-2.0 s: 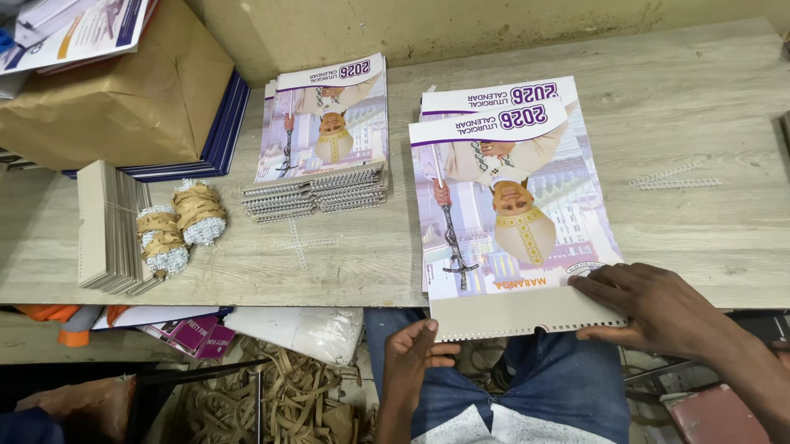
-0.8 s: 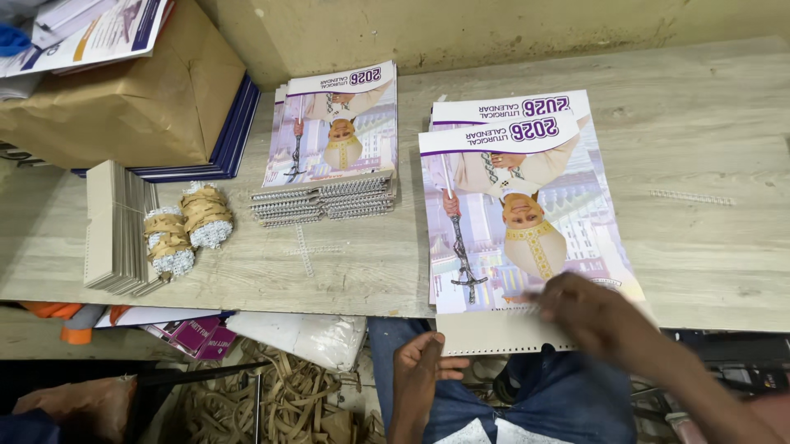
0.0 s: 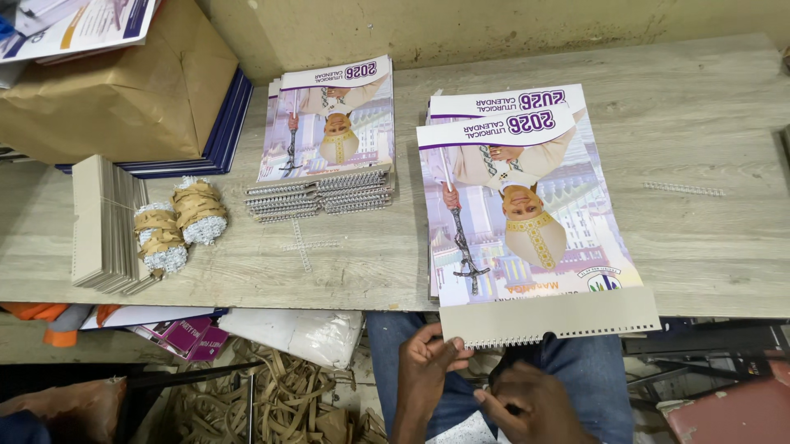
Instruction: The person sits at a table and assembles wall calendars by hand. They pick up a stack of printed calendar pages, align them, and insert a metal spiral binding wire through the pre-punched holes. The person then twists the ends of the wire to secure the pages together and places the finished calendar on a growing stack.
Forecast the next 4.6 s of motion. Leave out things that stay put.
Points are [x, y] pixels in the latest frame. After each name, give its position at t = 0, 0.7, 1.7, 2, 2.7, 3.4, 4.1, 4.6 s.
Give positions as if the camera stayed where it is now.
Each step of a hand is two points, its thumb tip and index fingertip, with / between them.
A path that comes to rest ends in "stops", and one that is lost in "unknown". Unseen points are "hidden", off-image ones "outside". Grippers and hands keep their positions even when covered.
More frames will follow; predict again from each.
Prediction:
2026 calendar with grey header strip: [525, 224] [525, 227] [523, 220] [519, 215] [508, 220] [510, 219] [501, 221] [504, 223]
white binding wire: [491, 392] [499, 345] [491, 338] [491, 331] [453, 337] [459, 336] [445, 334] [447, 337]
white binding wire: [685, 189] [685, 189] [685, 189] [685, 189] [622, 229] [591, 279] [561, 327] [564, 328]
left hand: [463, 348]/[456, 335] [464, 346]/[461, 336] [465, 339]/[462, 333] [474, 335]/[452, 327] [500, 330]/[515, 338] [530, 331]/[535, 337] stops
right hand: [480, 397]/[495, 404] [499, 352]/[489, 364] [528, 331]/[521, 338] [526, 319]/[520, 358] [629, 245]/[624, 223] [565, 352]/[535, 334] [579, 329]/[579, 339] [582, 324]/[572, 349]

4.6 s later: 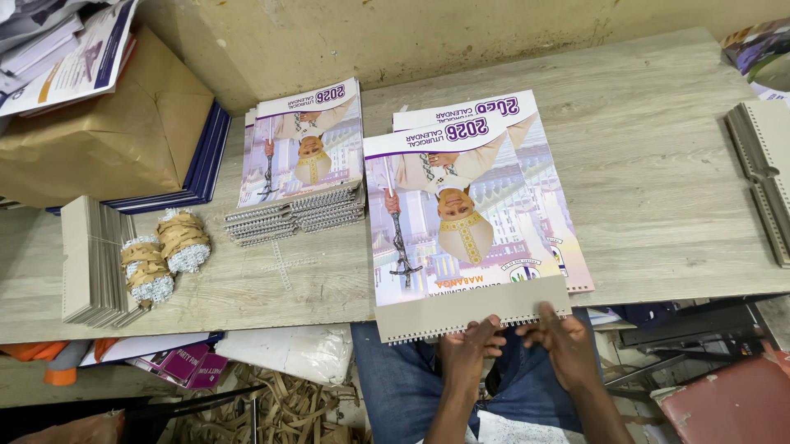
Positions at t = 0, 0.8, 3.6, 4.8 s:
2026 calendar with grey header strip: [460, 224] [292, 145] [313, 140] [313, 140]
white binding wire: [417, 339] [258, 247] hidden hidden
white binding wire: [526, 321] [361, 234] hidden hidden
bundle of white binding wires: [184, 242] [184, 242] [426, 354] [456, 333]
long brown paper wrapping strip: [183, 234] [183, 234] [426, 361] [482, 359]
left hand: [497, 325]/[501, 337] [259, 241]/[259, 254] [393, 338]/[457, 344] [441, 366]/[465, 321]
right hand: [545, 316]/[538, 341] [365, 231]/[357, 271] [631, 411]/[624, 372] outside/[623, 408]

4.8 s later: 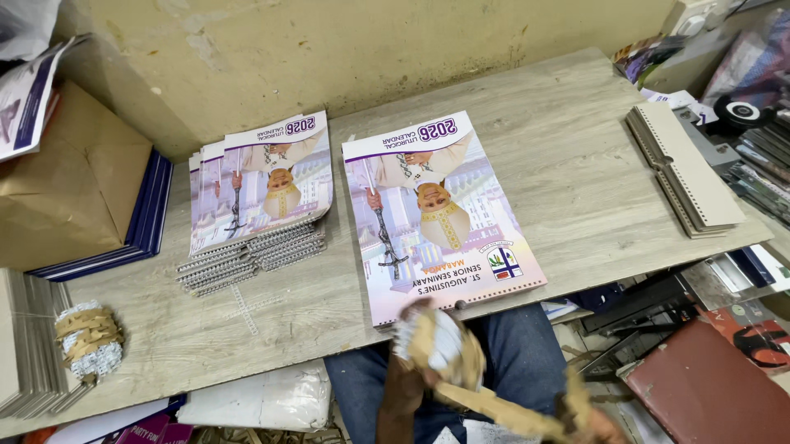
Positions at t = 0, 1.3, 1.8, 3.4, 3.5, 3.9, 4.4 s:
bundle of white binding wires: [438, 347] [458, 381] [433, 372] [339, 324] [369, 322] [402, 325] [460, 365]
torn scrap of brown paper: [570, 397] [536, 282] [643, 243] stops
long brown paper wrapping strip: [467, 368] [462, 385] [439, 394] [420, 329] [451, 360] [486, 327] [536, 382]
left hand: [430, 382]/[444, 333] [469, 415]/[459, 334] [436, 373]/[404, 329] [305, 327]/[319, 290] [333, 322]/[351, 286] [375, 323]/[381, 282] [456, 364]/[464, 311]
right hand: outside/[598, 388] [524, 299]/[517, 311] [564, 345]/[557, 299] [598, 385]/[593, 356] [568, 388]/[569, 355] [554, 381]/[546, 400] [664, 386]/[639, 366]

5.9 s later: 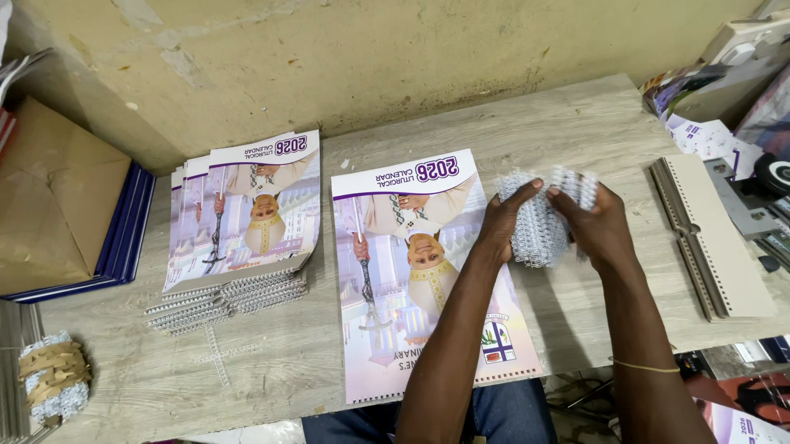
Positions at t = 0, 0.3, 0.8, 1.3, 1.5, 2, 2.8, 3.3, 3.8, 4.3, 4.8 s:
bundle of white binding wires: [541, 220] [546, 213] [547, 206] [552, 144] [544, 142] stops
2026 calendar page set: [426, 274] [426, 274] [426, 274] [426, 274] [426, 274] [426, 274] [426, 274] [426, 274] [424, 263] [427, 262] [448, 252]
left hand: [538, 182]/[524, 187] [534, 188]/[535, 181] [523, 178]/[550, 171] [521, 125]/[514, 150] [539, 132]/[497, 164] [529, 134]/[496, 141] [454, 383]/[442, 357] [475, 370]/[460, 353] [461, 365]/[444, 347] [467, 383]/[459, 346] [448, 288]/[456, 298]
right hand: [553, 203]/[558, 198] [545, 179]/[542, 171] [582, 156]/[575, 177] [544, 119]/[579, 130] [533, 116]/[562, 129] [562, 133]/[550, 129] [541, 382]/[541, 370] [530, 391]/[522, 376] [498, 348]/[488, 313] [512, 309]/[495, 292] [463, 349]/[485, 287]

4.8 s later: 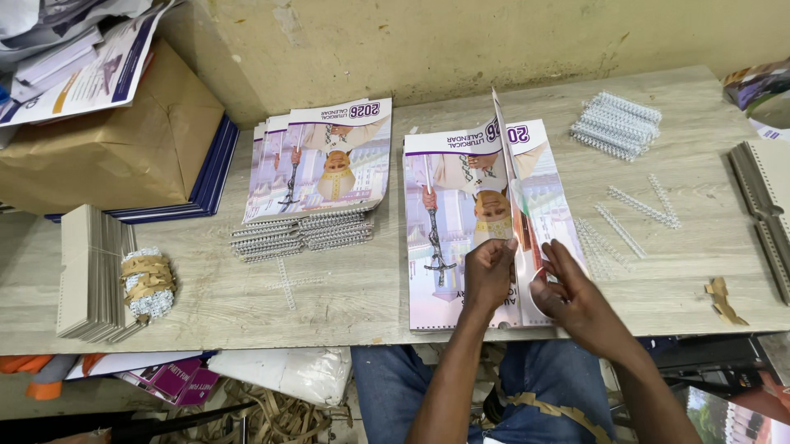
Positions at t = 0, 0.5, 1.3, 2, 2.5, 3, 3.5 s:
2026 calendar page set: [516, 216] [530, 218] [496, 211] [528, 149] [490, 232] [475, 259] [480, 251]
punched grey cardboard strip: [776, 191] [776, 191] [776, 191] [776, 191] [776, 191] [789, 206] [628, 195]
left hand: [514, 250]/[520, 261] [497, 243]/[507, 255] [491, 254]/[487, 241] [432, 254]/[440, 259] [431, 361]/[436, 359] [422, 367]/[425, 371] [426, 354]/[432, 358]
right hand: [532, 296]/[555, 247] [591, 249]/[549, 265] [549, 214]/[535, 219] [581, 247]/[574, 261] [566, 270]/[559, 278] [768, 237]/outside [672, 256]/[682, 220]

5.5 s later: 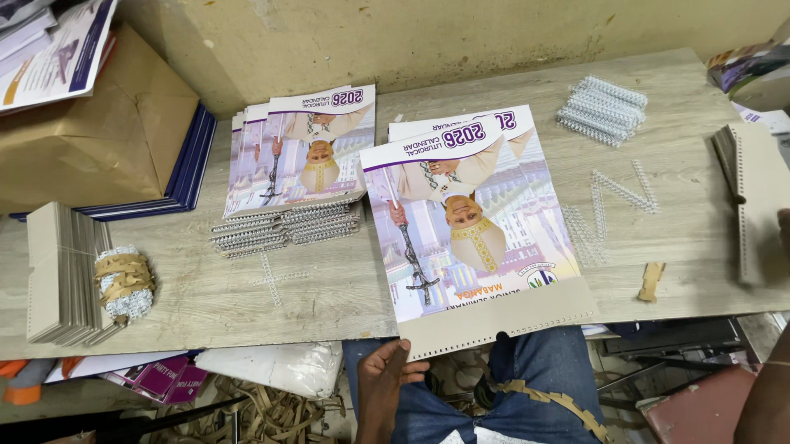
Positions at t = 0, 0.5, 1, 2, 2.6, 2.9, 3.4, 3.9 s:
punched grey cardboard strip: [763, 203] [723, 211] stops
white binding wire: [623, 191] hidden hidden [634, 179] [637, 159] [582, 169] stops
white binding wire: hidden hidden hidden hidden [645, 191] [627, 179] [587, 193] [447, 350]
right hand: [757, 202]/[726, 232] [616, 206]/[626, 216] [602, 202]/[610, 204] [638, 199]/[635, 206] [647, 163]/[647, 157] [623, 196]/[622, 199] [580, 195]/[588, 203] [464, 365]/[432, 362]

